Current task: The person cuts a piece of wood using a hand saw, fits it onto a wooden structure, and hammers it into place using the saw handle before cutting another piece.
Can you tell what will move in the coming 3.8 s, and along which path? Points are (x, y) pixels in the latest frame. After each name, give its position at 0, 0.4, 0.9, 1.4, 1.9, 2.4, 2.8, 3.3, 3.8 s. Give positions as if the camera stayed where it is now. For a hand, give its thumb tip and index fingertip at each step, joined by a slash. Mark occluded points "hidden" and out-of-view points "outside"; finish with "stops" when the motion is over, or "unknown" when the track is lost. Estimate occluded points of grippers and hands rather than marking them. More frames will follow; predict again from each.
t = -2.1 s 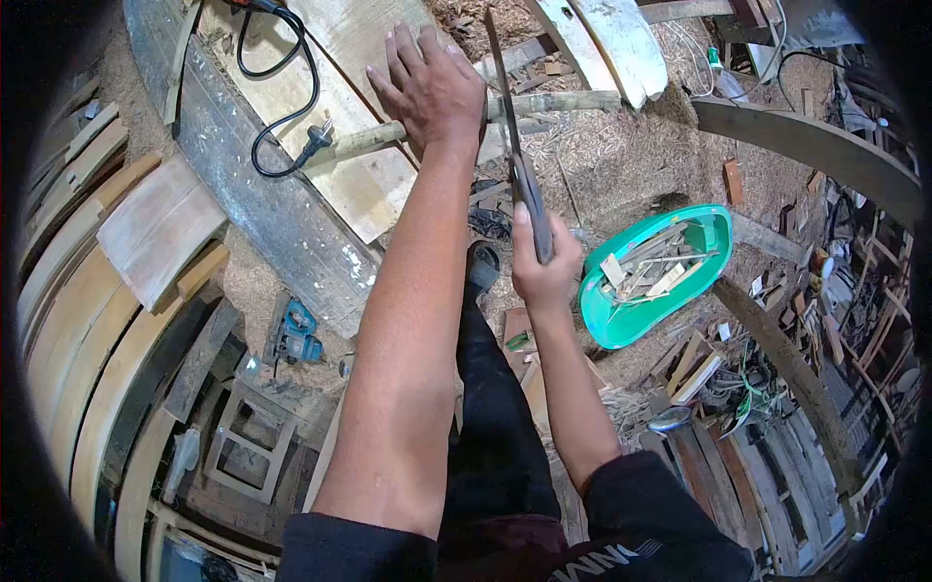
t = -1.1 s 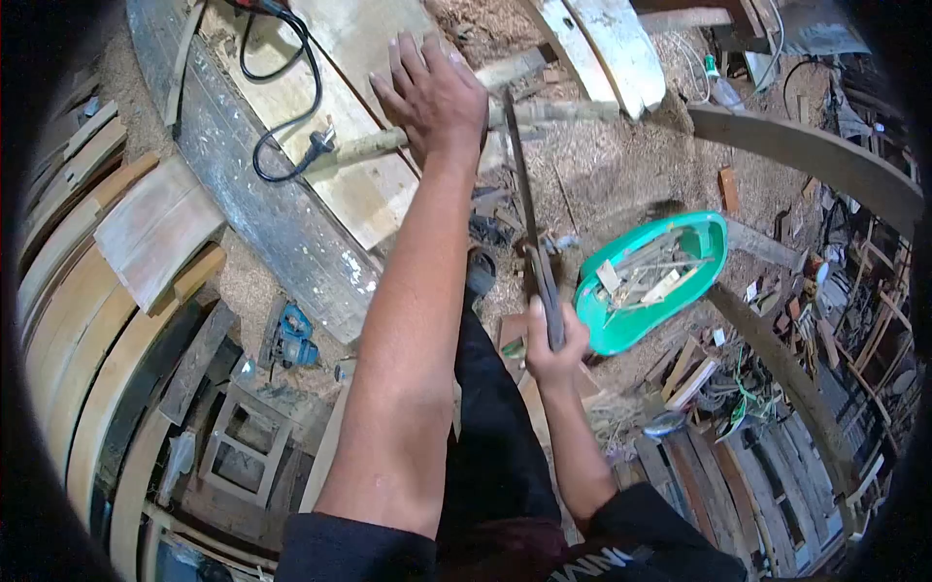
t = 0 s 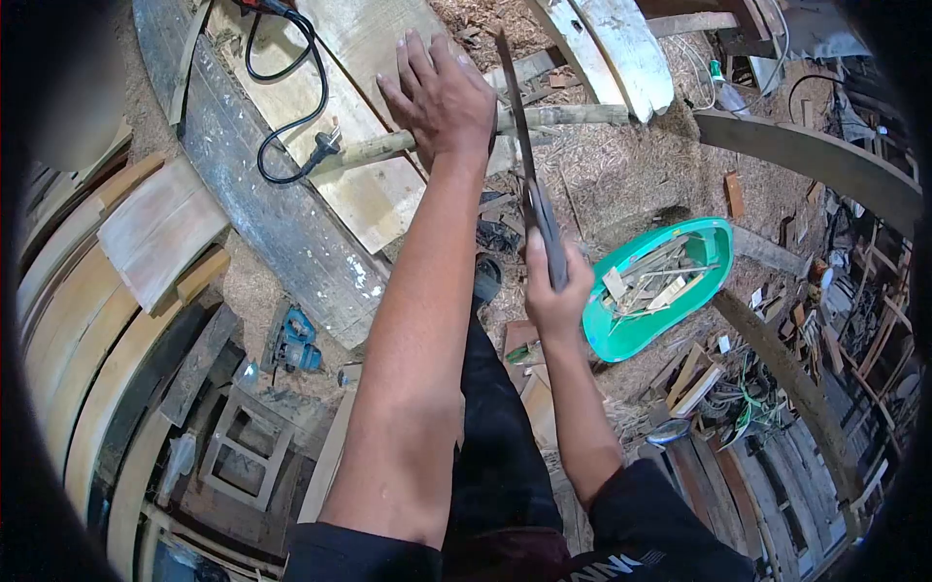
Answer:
hand saw: (530, 178) (531, 194) (537, 251) (537, 233) (527, 169) (529, 172) (526, 169) (533, 232) (538, 259)
right hand: (533, 239)/(536, 254) (532, 250)/(534, 263) (534, 300)/(535, 314) (535, 295)/(536, 301) (527, 243)/(529, 254) (530, 231)/(534, 252) (525, 240)/(529, 254) (531, 295)/(534, 309) (535, 317)/(538, 327)

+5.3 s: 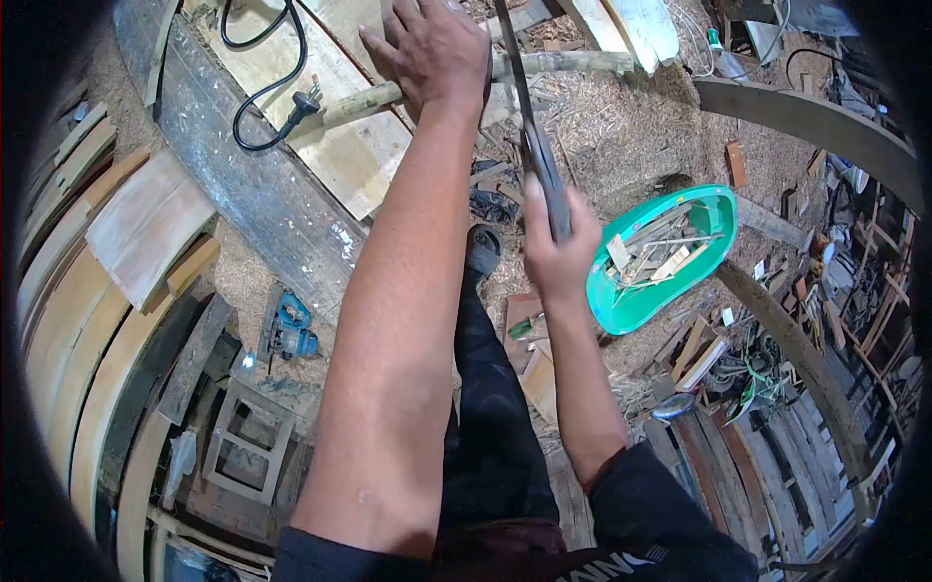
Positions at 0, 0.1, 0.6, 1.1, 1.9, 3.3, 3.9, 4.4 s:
hand saw: (530, 125) (538, 200) (546, 206) (535, 155) (529, 135) (535, 150) (536, 143) (537, 198)
right hand: (531, 187)/(532, 197) (537, 258)/(538, 264) (544, 278)/(545, 289) (536, 223)/(536, 243) (536, 206)/(527, 222) (550, 222)/(538, 242) (562, 209)/(547, 236) (546, 263)/(536, 273)

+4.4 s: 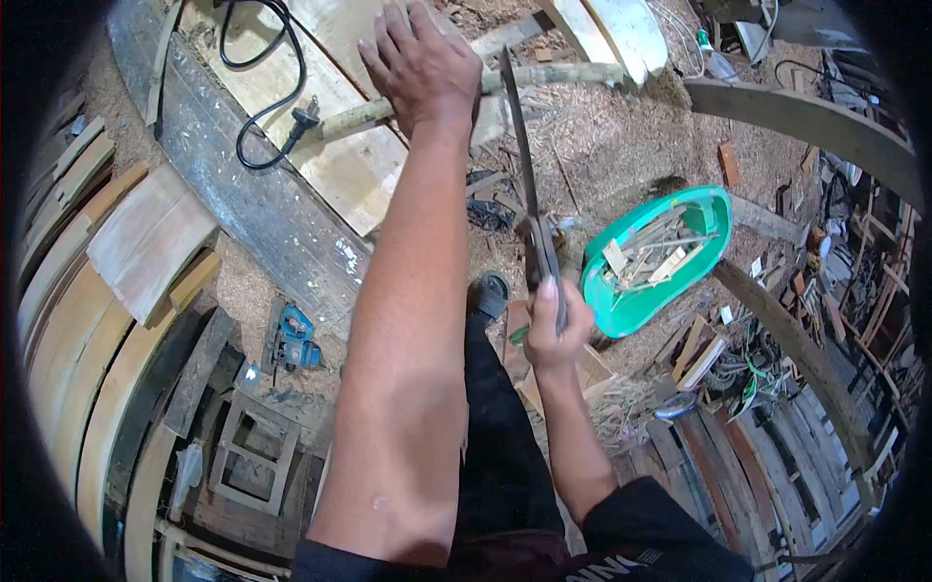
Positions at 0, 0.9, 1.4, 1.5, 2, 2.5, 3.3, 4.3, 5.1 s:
hand saw: (533, 212) (534, 193) (519, 131) (525, 151) (532, 212) (531, 203) (537, 209) (520, 128) (526, 148)
right hand: (543, 274)/(534, 284) (544, 251)/(535, 263) (534, 190)/(524, 210) (534, 213)/(525, 228) (544, 273)/(535, 292) (535, 261)/(530, 269) (547, 271)/(537, 282) (535, 195)/(526, 213) (538, 210)/(530, 230)

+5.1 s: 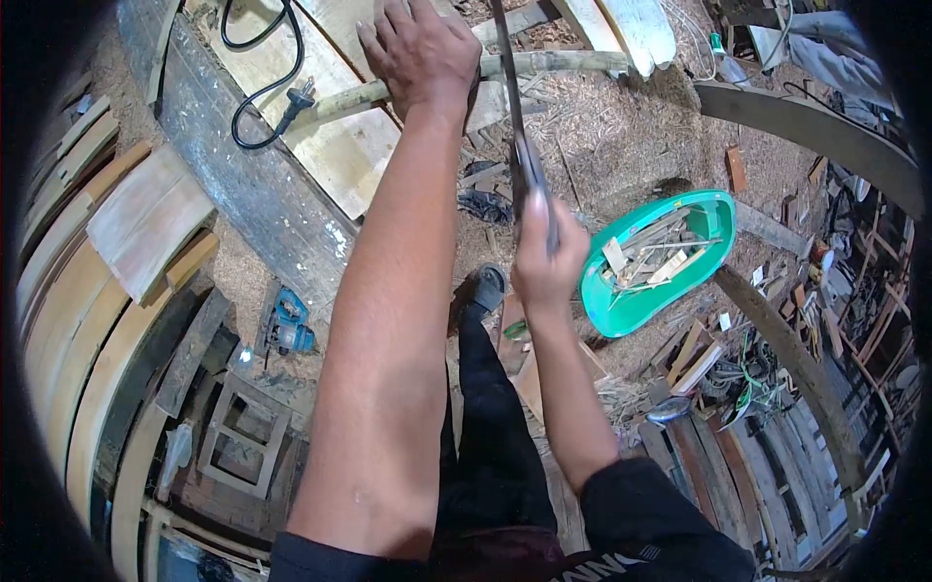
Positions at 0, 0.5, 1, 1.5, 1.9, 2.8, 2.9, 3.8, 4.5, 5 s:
hand saw: (521, 134) (518, 105) (524, 139) (520, 139) (515, 145) hidden hidden hidden hidden hidden
round wooden stick: (457, 73) (459, 72) (461, 77) (462, 81) (456, 79) outside outside hidden hidden hidden
right hand: (531, 199)/(523, 219) (530, 177)/(523, 200) (531, 205)/(524, 225) (528, 200)/(524, 229) (534, 207)/(511, 229) outside/(729, 576) outside unknown

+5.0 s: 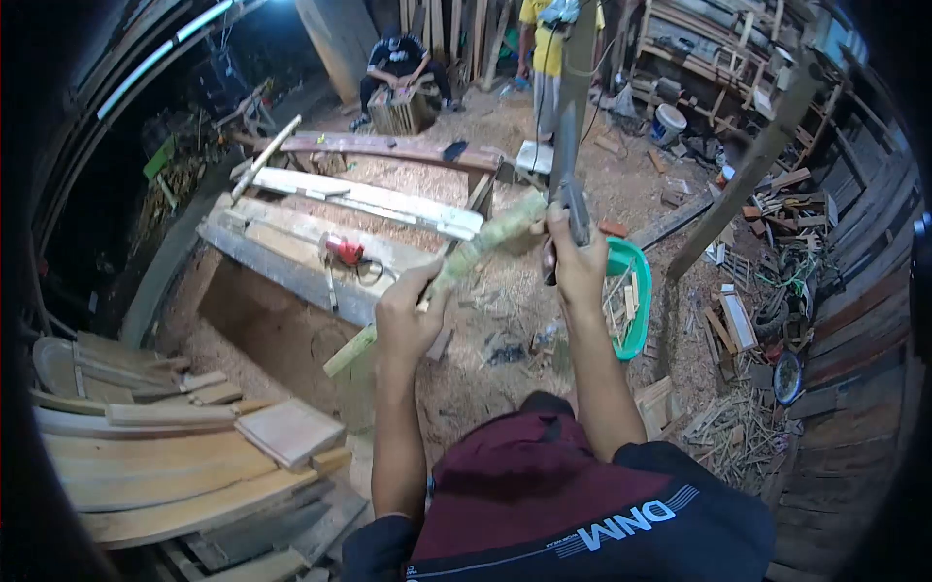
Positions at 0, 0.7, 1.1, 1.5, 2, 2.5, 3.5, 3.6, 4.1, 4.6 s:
hand saw: (568, 186) (501, 297) (472, 299) (461, 302) (461, 302) (456, 302) (451, 291) (453, 285) (455, 280) (458, 279)
round wooden stick: (440, 279) (429, 326) (426, 295) (425, 296) (426, 295) (427, 298) (426, 290) (429, 286) (427, 279) (425, 276)
left hand: (447, 286)/(438, 266) (442, 320)/(438, 310) (435, 285)/(433, 279) (424, 277)/(422, 277) (425, 284)/(421, 278) (426, 284)/(420, 278) (424, 272)/(421, 274) (427, 268)/(424, 270) (421, 261)/(412, 256) (418, 259)/(408, 254)
right hand: (556, 207)/(551, 220) (517, 324)/(513, 334) (483, 315)/(485, 324) (475, 313)/(481, 323) (477, 313)/(483, 323) (472, 313)/(477, 323) (466, 300)/(470, 310) (466, 297)/(470, 307) (467, 293)/(471, 303) (472, 287)/(477, 298)

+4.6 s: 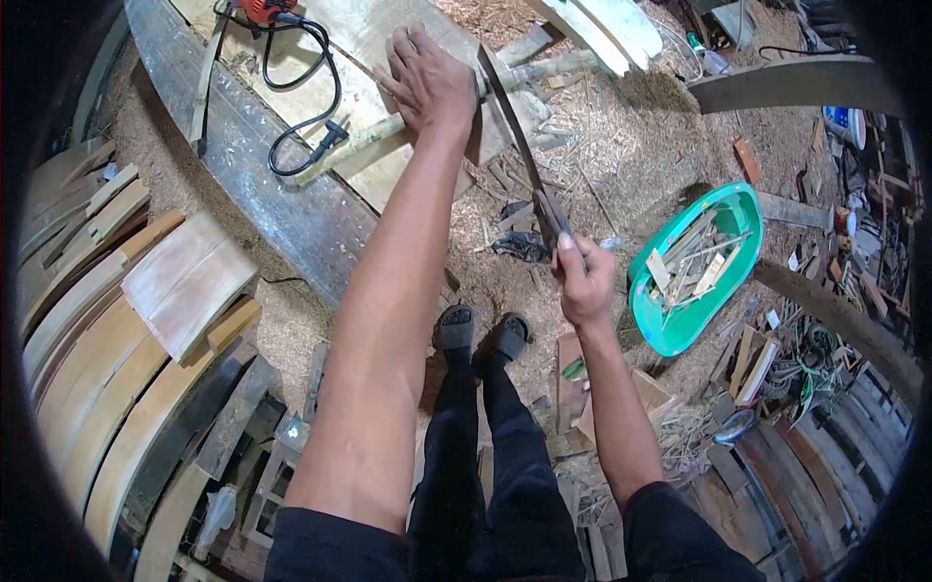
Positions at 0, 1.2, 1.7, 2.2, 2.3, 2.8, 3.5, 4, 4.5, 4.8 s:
hand saw: (534, 178) (565, 195) (562, 162) (570, 192) (569, 195) (560, 153) (557, 142) (566, 180) (568, 187) (571, 198)
round wooden stick: (440, 105) (491, 117) stops
left hand: (439, 51)/(414, 27) (484, 51)/(451, 32) stops
right hand: (562, 236)/(557, 268) (582, 259)/(574, 283) (582, 222)/(576, 244) (591, 258)/(581, 285) (588, 258)/(580, 281) (581, 216)/(575, 243) (583, 203)/(573, 235) (584, 241)/(577, 265) (592, 250)/(581, 276) (588, 259)/(580, 285)

